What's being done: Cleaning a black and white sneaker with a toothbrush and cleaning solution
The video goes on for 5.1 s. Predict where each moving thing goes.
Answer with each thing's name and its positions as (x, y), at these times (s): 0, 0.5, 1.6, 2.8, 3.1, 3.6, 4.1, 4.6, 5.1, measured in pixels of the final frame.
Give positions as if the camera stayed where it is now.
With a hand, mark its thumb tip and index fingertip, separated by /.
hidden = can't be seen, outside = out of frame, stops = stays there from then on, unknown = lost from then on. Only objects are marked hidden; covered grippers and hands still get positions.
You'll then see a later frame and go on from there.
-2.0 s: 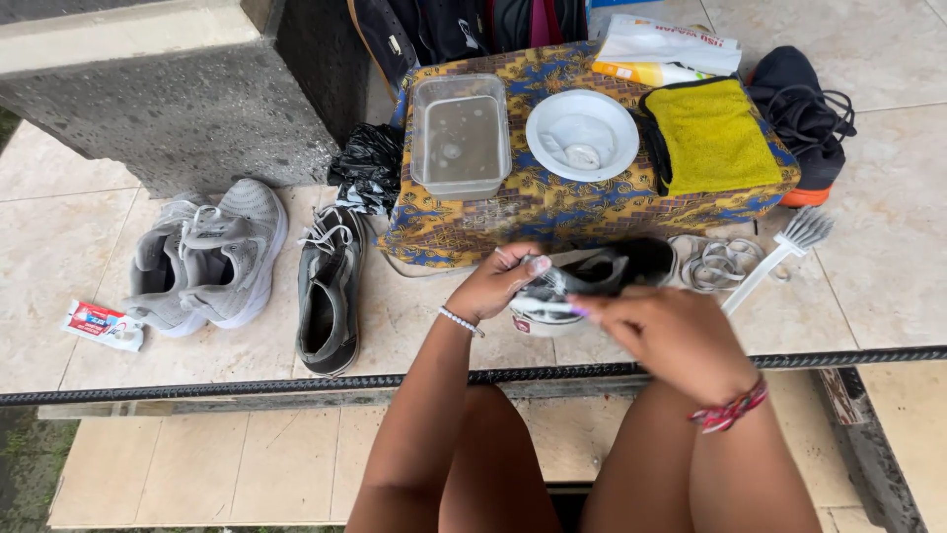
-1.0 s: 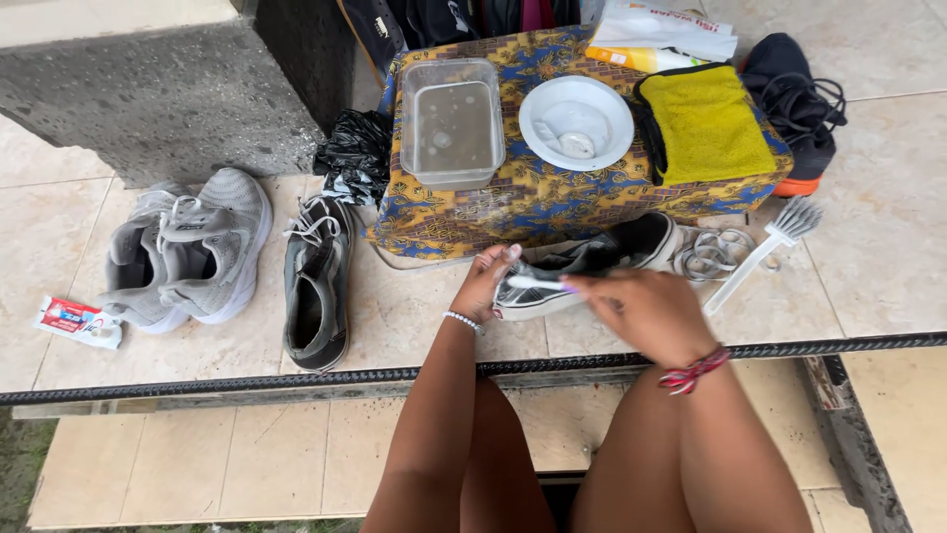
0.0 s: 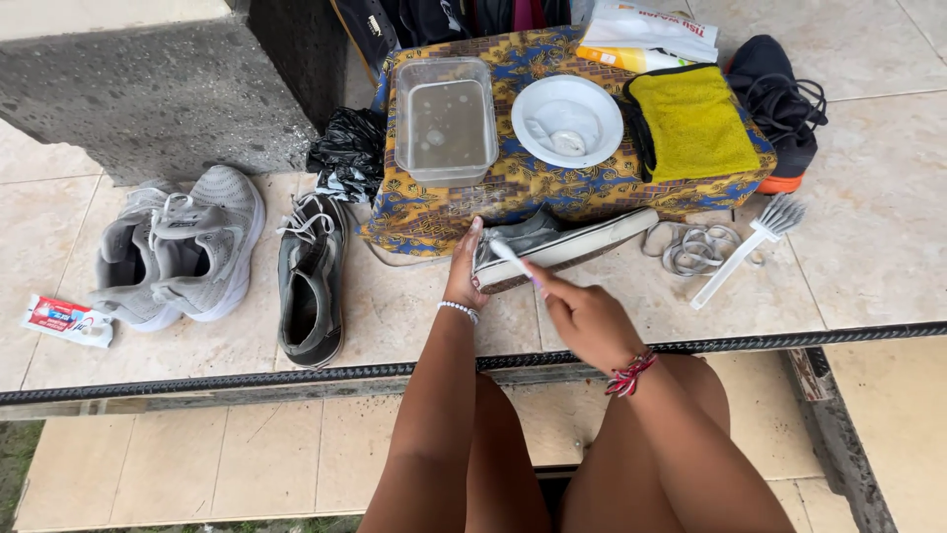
black and white sneaker without laces: (562, 244) (565, 243) (577, 251) (574, 255) (581, 253) (571, 254) (569, 255) (549, 280) (561, 279)
purple and white toothbrush: (525, 269) (545, 259) (517, 295) (585, 259) (575, 275) (622, 255) (601, 241) (488, 150) (461, 153)
left hand: (476, 220)/(484, 226) (478, 221)/(486, 227) (490, 247)/(498, 242) (513, 257)/(498, 252) (529, 267)/(503, 262) (556, 268)/(533, 277) (555, 253)/(547, 247) (550, 256)/(549, 250) (553, 264)/(557, 261)
right hand: (556, 300)/(521, 261) (570, 288)/(540, 253) (534, 330)/(506, 291) (598, 287)/(581, 235) (592, 300)/(573, 268) (630, 277)/(616, 248) (619, 279)/(601, 234) (514, 171)/(527, 168) (490, 152)/(485, 163)

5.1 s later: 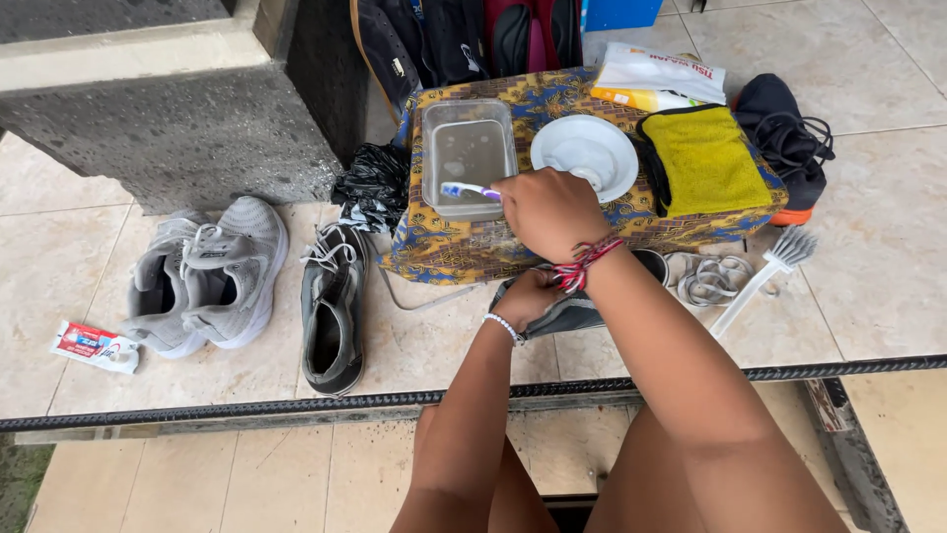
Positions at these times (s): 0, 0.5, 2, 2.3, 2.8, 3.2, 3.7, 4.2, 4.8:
black and white sneaker without laces: (574, 306) (572, 293) (573, 297) (567, 294) (565, 297) (564, 294) (558, 307) (564, 303) (560, 293)
purple and white toothbrush: (484, 191) (590, 295) (599, 311) (577, 312) (568, 327) (571, 312) (500, 189) (472, 188) (580, 290)
left hand: (566, 292)/(570, 289) (558, 284)/(560, 280) (548, 283)/(552, 280) (540, 281)/(546, 281) (544, 287)/(549, 279) (551, 269)/(544, 272) (531, 268)/(542, 298) (513, 261)/(549, 285) (523, 277)/(527, 275)
right hand: (511, 191)/(505, 200) (607, 328)/(590, 289) (601, 337)/(598, 303) (582, 342)/(572, 330) (575, 360)/(568, 316) (579, 343)/(573, 306) (531, 207)/(517, 185) (506, 189)/(489, 189) (601, 320)/(585, 299)

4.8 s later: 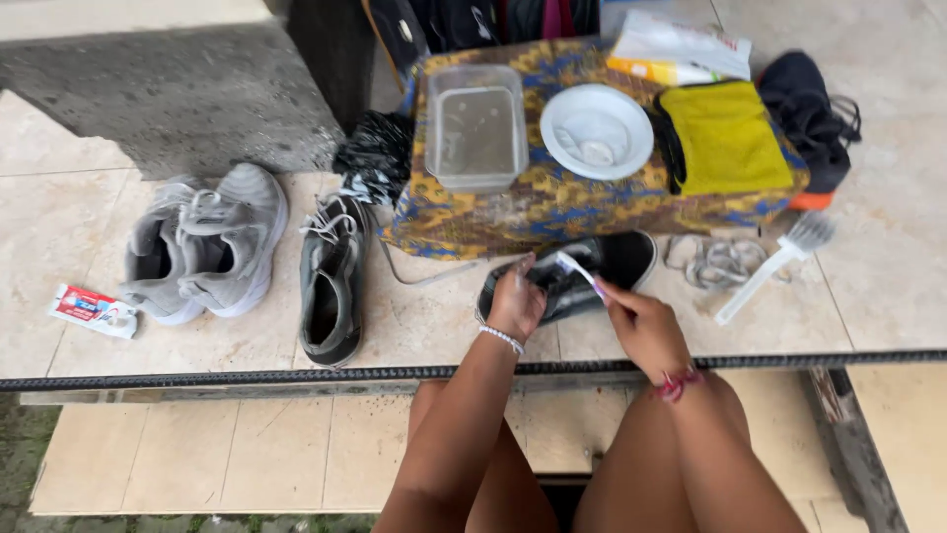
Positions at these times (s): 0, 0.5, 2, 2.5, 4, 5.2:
purple and white toothbrush: (590, 278) (593, 277) (580, 290) (617, 272) (631, 267) (574, 300)
left hand: (530, 261)/(535, 258) (525, 254)/(529, 249) (526, 257)/(527, 255) (528, 258)/(534, 252) (552, 285)/(553, 288) (530, 256)/(533, 257)
right hand: (611, 310)/(595, 287) (619, 308)/(605, 297) (607, 319)/(586, 301) (644, 301)/(622, 281) (651, 292)/(636, 282) (596, 324)/(575, 305)

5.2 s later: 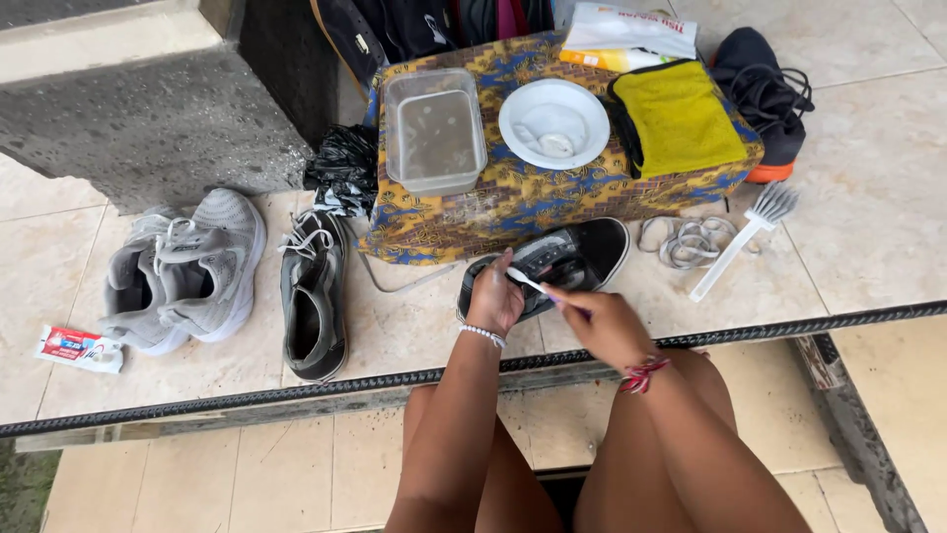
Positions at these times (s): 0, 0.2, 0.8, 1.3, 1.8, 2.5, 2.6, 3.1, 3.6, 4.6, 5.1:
purple and white toothbrush: (545, 292) (567, 263) (590, 257) (560, 283) (549, 275) (554, 277) (536, 272) (541, 300) (579, 269) (585, 261) (589, 255)
left hand: (506, 254)/(509, 254) (511, 249)/(514, 250) (513, 251)/(518, 248) (509, 250)/(513, 250) (511, 246)/(517, 247) (500, 242)/(504, 240) (497, 244)/(498, 243) (500, 242)/(506, 237) (525, 314)/(513, 290) (513, 282)/(505, 263) (516, 280)/(501, 257)
right hand: (567, 312)/(547, 296) (588, 288)/(578, 276) (610, 280)/(594, 263) (578, 302)/(560, 281) (565, 295)/(548, 278) (573, 295)/(555, 279) (555, 294)/(534, 276) (558, 320)/(541, 300) (597, 290)/(581, 269) (603, 285)/(589, 262) (606, 278)/(594, 257)

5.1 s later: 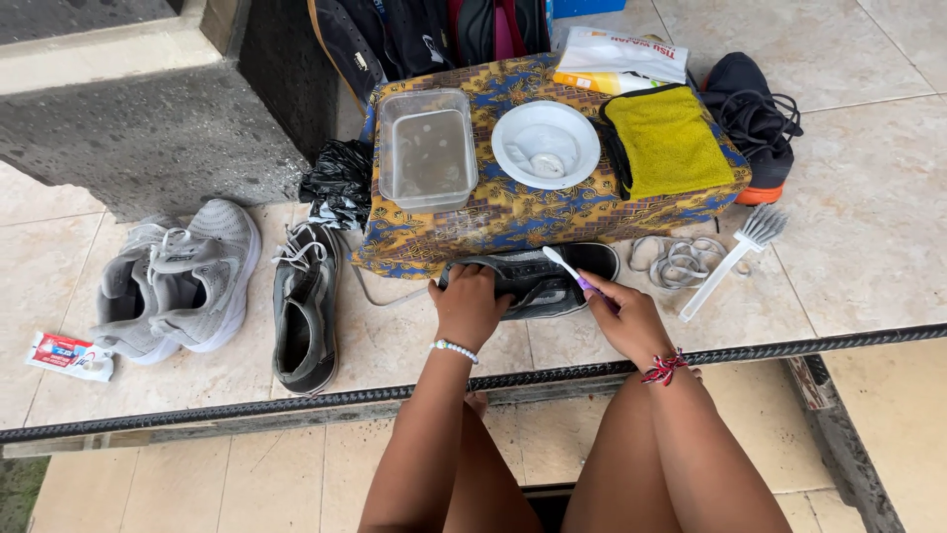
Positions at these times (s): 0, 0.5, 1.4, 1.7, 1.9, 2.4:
left hand: (504, 299)/(491, 275) (501, 301)/(497, 293) (519, 290)/(502, 270) (519, 272)/(518, 268) (532, 271)/(532, 270) (521, 252)/(528, 260)
right hand: (592, 299)/(580, 277) (582, 309)/(573, 298) (587, 304)/(581, 297) (588, 305)/(583, 295) (586, 303)/(582, 292) (573, 308)/(570, 284)

